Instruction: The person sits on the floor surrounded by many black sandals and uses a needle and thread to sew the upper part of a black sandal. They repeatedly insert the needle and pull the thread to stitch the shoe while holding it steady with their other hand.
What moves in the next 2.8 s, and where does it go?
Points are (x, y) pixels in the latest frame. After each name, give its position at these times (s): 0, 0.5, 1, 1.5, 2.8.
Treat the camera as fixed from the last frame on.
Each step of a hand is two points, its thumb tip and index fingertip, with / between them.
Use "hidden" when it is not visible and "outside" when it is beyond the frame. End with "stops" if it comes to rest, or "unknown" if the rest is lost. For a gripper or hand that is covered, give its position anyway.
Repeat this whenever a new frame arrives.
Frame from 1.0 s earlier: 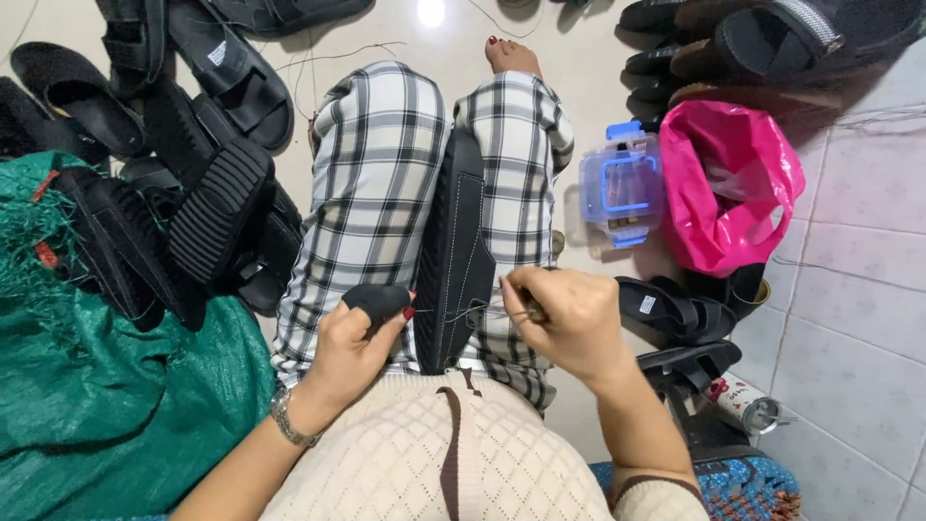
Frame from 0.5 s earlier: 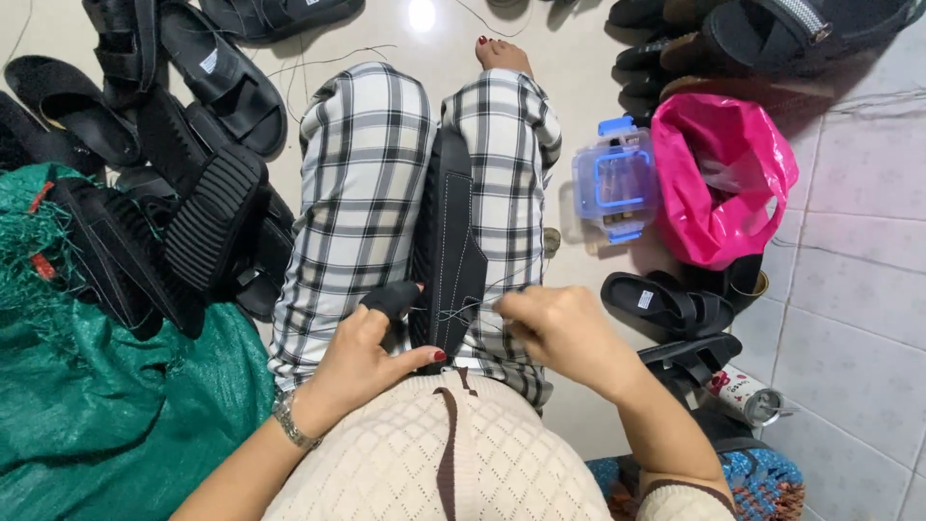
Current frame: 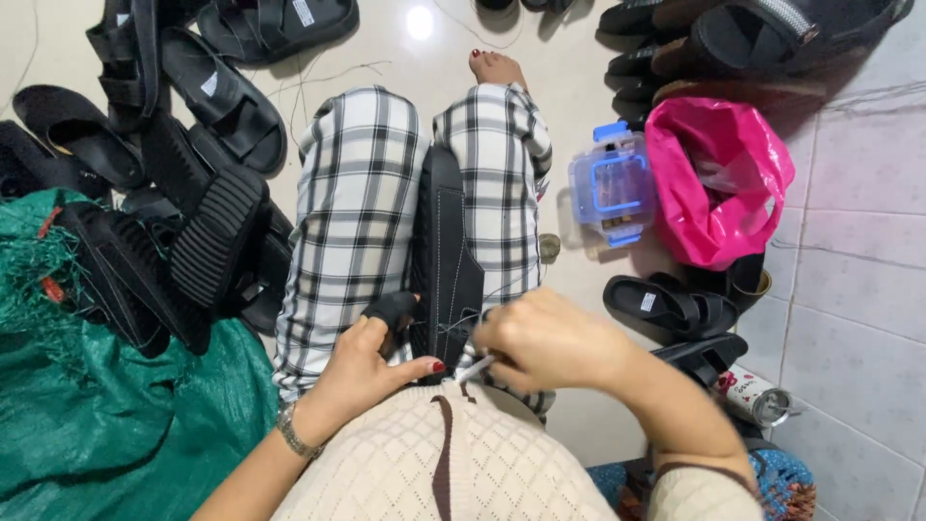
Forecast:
sewing awl with wooden handle: (476, 368) (772, 294) (527, 340) (515, 275) hidden
thin sewing thread: (462, 323) (642, 272) (469, 327) (461, 307) (418, 315)
left hand: (441, 367)/(414, 303) (279, 297)/(269, 298) (394, 386)/(397, 385) (400, 383)/(364, 409) (423, 353)/(426, 243)
right hand: (503, 346)/(495, 347) (727, 254)/(737, 249) (499, 351)/(494, 345) (490, 269)/(491, 271) (496, 321)/(456, 294)

